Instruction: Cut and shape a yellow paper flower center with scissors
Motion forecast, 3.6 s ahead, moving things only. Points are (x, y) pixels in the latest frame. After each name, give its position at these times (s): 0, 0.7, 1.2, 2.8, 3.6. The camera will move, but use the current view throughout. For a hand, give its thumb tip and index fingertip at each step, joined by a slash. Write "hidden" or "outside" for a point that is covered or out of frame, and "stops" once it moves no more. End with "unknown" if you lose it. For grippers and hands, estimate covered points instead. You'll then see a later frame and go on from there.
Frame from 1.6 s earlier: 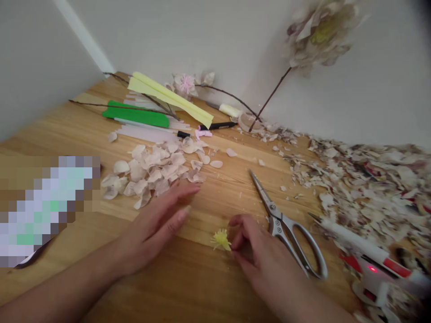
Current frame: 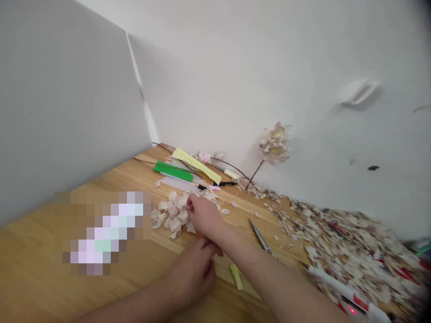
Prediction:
small pile of pale cut petals: (174, 214) (174, 214) (189, 213) (204, 231) (196, 217)
left hand: (207, 266)/(223, 259) (216, 258)/(223, 252) (176, 210)/(180, 200) (195, 224)/(202, 227) (217, 248)/(219, 242)
right hand: (188, 208)/(189, 205) (230, 228)/(223, 224) (210, 222)/(203, 213) (225, 237)/(221, 229) (218, 251)/(219, 236)

